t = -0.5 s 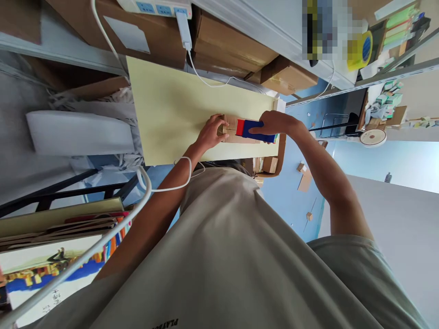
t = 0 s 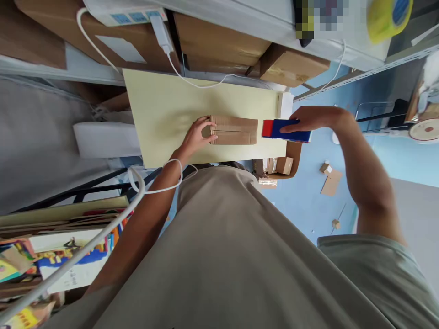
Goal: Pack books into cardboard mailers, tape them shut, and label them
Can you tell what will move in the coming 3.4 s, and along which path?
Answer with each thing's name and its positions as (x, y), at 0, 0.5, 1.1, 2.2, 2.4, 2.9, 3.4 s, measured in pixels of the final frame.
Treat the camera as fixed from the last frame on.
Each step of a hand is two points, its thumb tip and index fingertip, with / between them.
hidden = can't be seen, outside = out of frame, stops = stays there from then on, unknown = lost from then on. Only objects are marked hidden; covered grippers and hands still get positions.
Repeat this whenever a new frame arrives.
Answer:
brown cardboard mailer: (234, 131) (236, 129) (240, 127) (227, 122) stops
blue and orange tape dispenser: (286, 130) (277, 132) (269, 122) (252, 140) (248, 141) (250, 164) (251, 167)
left hand: (216, 137)/(215, 127) (212, 138)/(208, 124) (216, 134)/(210, 122) (208, 135)/(200, 125) (218, 145)/(206, 132) (240, 168)/(240, 162) (239, 167)/(239, 168)
right hand: (277, 133)/(292, 134) (272, 135)/(278, 132) (269, 126)/(268, 129) (254, 143)/(246, 143) (247, 149)/(247, 144) (249, 173)/(250, 165) (252, 176)/(251, 166)

